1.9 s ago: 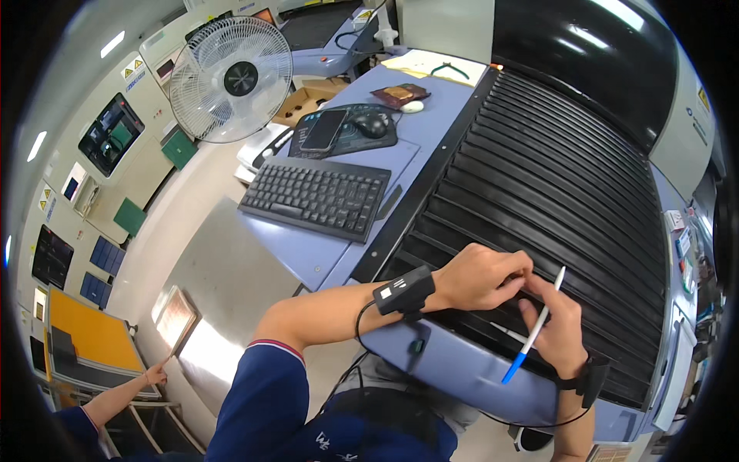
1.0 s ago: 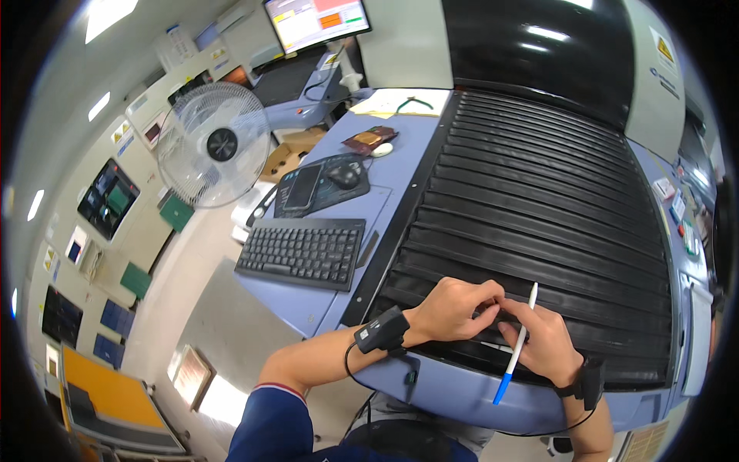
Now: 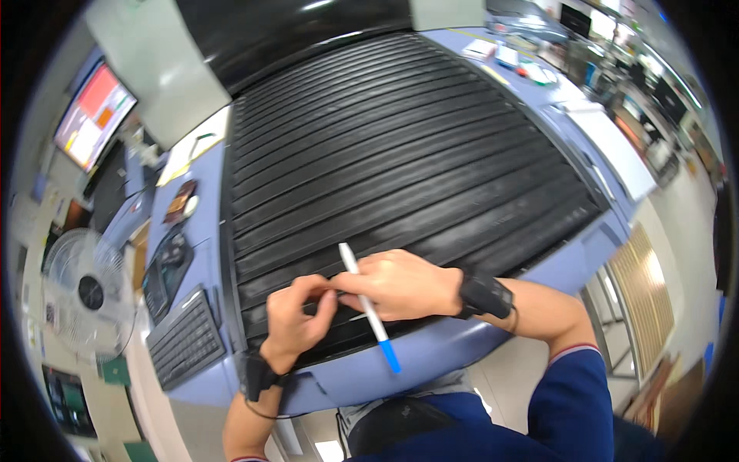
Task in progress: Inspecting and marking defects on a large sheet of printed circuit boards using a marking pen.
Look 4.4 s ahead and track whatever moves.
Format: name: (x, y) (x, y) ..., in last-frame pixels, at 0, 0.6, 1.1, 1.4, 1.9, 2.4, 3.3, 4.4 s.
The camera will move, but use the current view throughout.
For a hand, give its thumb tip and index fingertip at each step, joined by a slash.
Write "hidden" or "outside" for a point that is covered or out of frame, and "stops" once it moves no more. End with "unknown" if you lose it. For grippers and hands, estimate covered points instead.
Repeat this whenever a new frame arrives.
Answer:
white marking pen with blue cap: (368, 307) (366, 305) (380, 308) (378, 307) (384, 308) (378, 311) (397, 231) (398, 358)
copper and yellow circuit board sheet: hidden hidden hidden hidden hidden hidden (261, 91) (252, 284)
left hand: (329, 292)/(324, 283) (328, 291)/(322, 285) (338, 294)/(334, 288) (342, 296)/(339, 288) (346, 300)/(342, 295) (342, 300)/(335, 294) (269, 251)/(262, 254) (250, 351)/(224, 329)
right hand: (347, 304)/(343, 288) (348, 300)/(339, 283) (353, 300)/(346, 285) (352, 299)/(345, 286) (357, 303)/(350, 288) (352, 305)/(344, 289) (372, 212)/(365, 200) (366, 360)/(359, 289)

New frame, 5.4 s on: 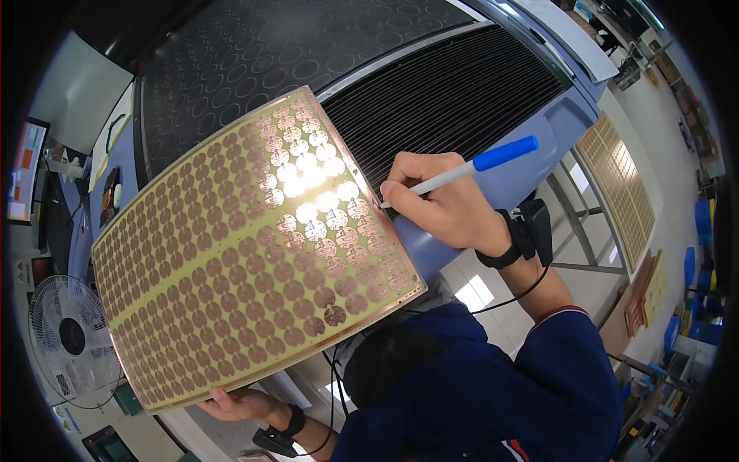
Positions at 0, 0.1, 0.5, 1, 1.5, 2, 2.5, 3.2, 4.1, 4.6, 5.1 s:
white marking pen with blue cap: (460, 172) (463, 173) (481, 165) (507, 146) (509, 137) (574, 205) (592, 231) hidden (462, 256) (566, 234) (606, 219)
copper and yellow circuit board sheet: (248, 248) (249, 247) (241, 251) outside (295, 441) (269, 427) stops
copper and yellow circuit board sheet: (618, 185) (618, 185) (618, 185) (618, 185) (618, 185) (618, 185) (622, 190) hidden outside outside (402, 66)
left hand: (209, 388)/(184, 373) (208, 389)/(184, 373) (213, 384)/(191, 367) outside (346, 428)/(342, 424) (318, 406)/(314, 404) (200, 402)/(190, 392) (209, 384)/(201, 361) (215, 382)/(205, 360) (223, 387)/(210, 362) (236, 375)/(220, 356)
right hand: (391, 189)/(402, 198) (392, 190)/(404, 200) (410, 165)/(410, 177) (460, 129)/(452, 139) (463, 121)/(455, 132) (618, 150)/(627, 146) (598, 232)/(604, 216) unknown

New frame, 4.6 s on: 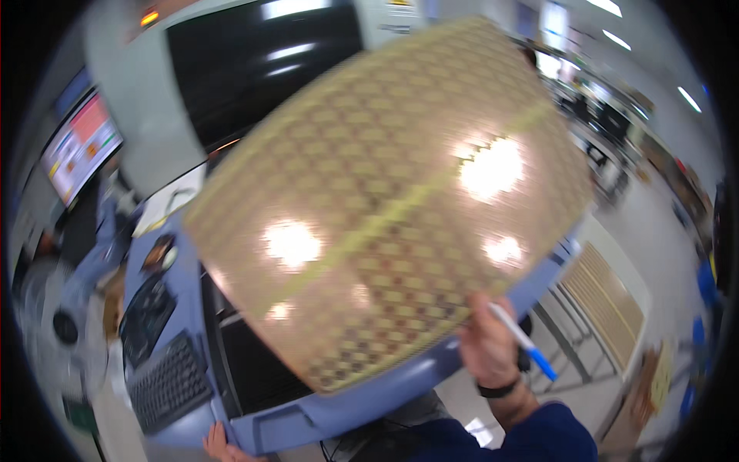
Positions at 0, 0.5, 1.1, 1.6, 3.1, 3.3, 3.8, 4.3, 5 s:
white marking pen with blue cap: (522, 340) (567, 329) (458, 154) (311, 127) (342, 303) (331, 307) (372, 316) (378, 280) (376, 271)
copper and yellow circuit board sheet: (393, 214) (450, 240) (290, 135) (273, 199) (309, 226) (297, 223) (297, 223) hidden hidden
left hand: (233, 448)/(222, 426) (243, 445)/(231, 427) (241, 440)/(231, 421) (238, 441)/(228, 422) (195, 376)/(192, 367) (280, 314)/(273, 298) (323, 331)/(321, 318) (318, 326)/(315, 313) (320, 340)/(312, 324)
right hand: (479, 303)/(473, 303) (541, 298)/(529, 283) (425, 108)/(425, 104) (287, 125)/(292, 91) (329, 303)/(326, 274) (308, 295)/(298, 264) (327, 304)/(313, 269) (337, 281)/(317, 260) (334, 276)/(308, 273)

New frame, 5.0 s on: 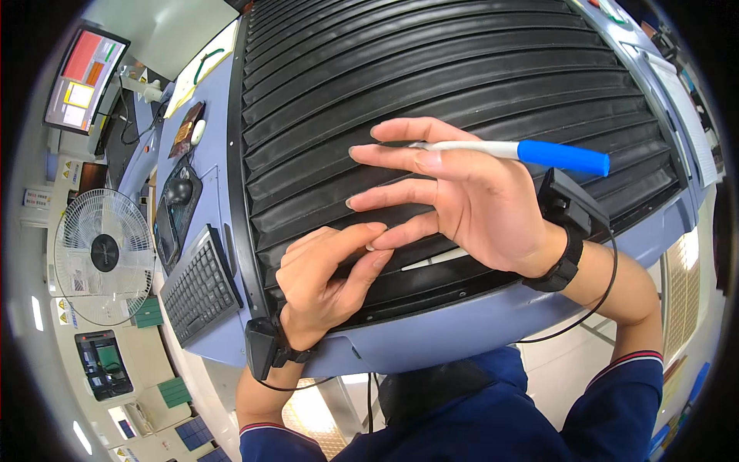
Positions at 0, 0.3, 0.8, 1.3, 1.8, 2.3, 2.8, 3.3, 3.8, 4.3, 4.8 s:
white marking pen with blue cap: (510, 151) (508, 155) (497, 201) (490, 212) (488, 171) (475, 168) (480, 172) (481, 167) (476, 174) (473, 177) (478, 143)
left hand: (388, 249)/(375, 225) (390, 254)/(381, 242) (386, 262)/(374, 231) (400, 253)/(388, 231) (401, 244)/(392, 222) (402, 241)/(399, 223) (421, 245)/(427, 227) (419, 248)/(416, 231) (413, 253)/(414, 239) (421, 259)/(412, 249) (373, 219)/(361, 200)
right hand: (428, 146)/(375, 134) (425, 156)/(370, 140) (412, 204)/(361, 156) (409, 228)/(364, 166) (427, 201)/(374, 155) (422, 197)/(374, 157) (429, 201)/(381, 164) (427, 201)/(374, 166) (420, 209)/(369, 177) (415, 213)/(366, 181) (421, 149)/(380, 129)

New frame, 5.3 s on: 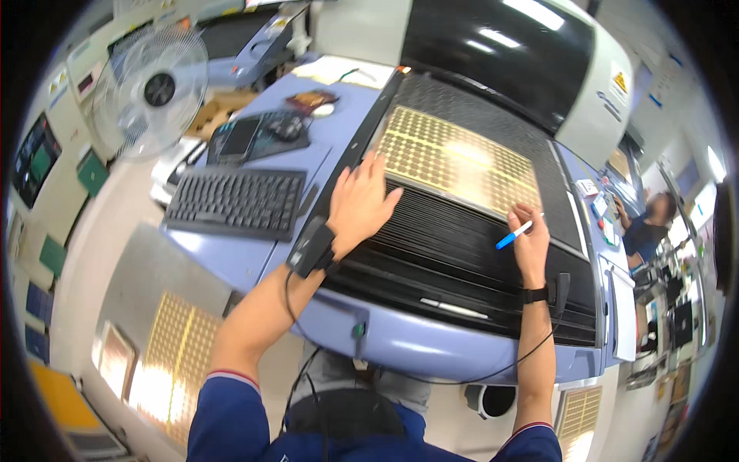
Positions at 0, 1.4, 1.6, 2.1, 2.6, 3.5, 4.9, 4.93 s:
white marking pen with blue cap: (518, 232) (505, 242) (491, 259) (477, 261) (461, 266) (455, 264) (475, 297) (475, 299)
copper and yellow circuit board sheet: (460, 159) (446, 174) (449, 183) (459, 181) (472, 185) (508, 169) hidden hidden
left hand: (398, 190)/(381, 157) (406, 211)/(390, 180) (396, 213)/(379, 183) (392, 220)/(375, 190) (348, 215)/(331, 183) (427, 233)/(438, 217) (431, 261)/(442, 252) (431, 262)/(443, 253)
right hand: (512, 216)/(519, 207) (486, 220)/(485, 207) (476, 239)/(482, 225) (464, 248)/(474, 226) (448, 258)/(462, 235) (449, 249)/(455, 226) (456, 278)/(457, 241) (456, 280)/(457, 242)

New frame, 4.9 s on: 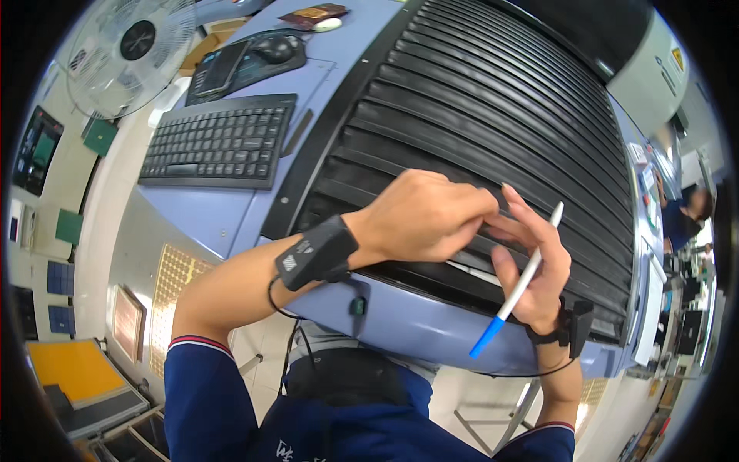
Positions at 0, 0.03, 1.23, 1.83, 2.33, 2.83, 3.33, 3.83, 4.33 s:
white marking pen with blue cap: (520, 285) (518, 287) (516, 286) (516, 278) (472, 301) (579, 232) (564, 252) (543, 248) (546, 232)
slim white craft knife: (477, 273) (477, 273) (477, 273) (477, 273) (462, 294) (507, 214) (485, 226) (490, 236) (493, 227)
left hand: (468, 222)/(485, 214) (468, 224)/(485, 215) (460, 227)/(478, 223) (460, 209)/(472, 198) (460, 189)/(475, 155) (457, 182)/(472, 149) (454, 175)/(470, 145) (455, 175)/(469, 159) (453, 169)/(465, 153)
right hand: (498, 252)/(508, 204) (498, 254)/(507, 205) (497, 251)/(502, 211) (503, 238)/(509, 206) (450, 303)/(456, 279) (568, 193)/(567, 179) (545, 215)/(552, 205) (544, 252)/(543, 230) (542, 237)/(545, 208)

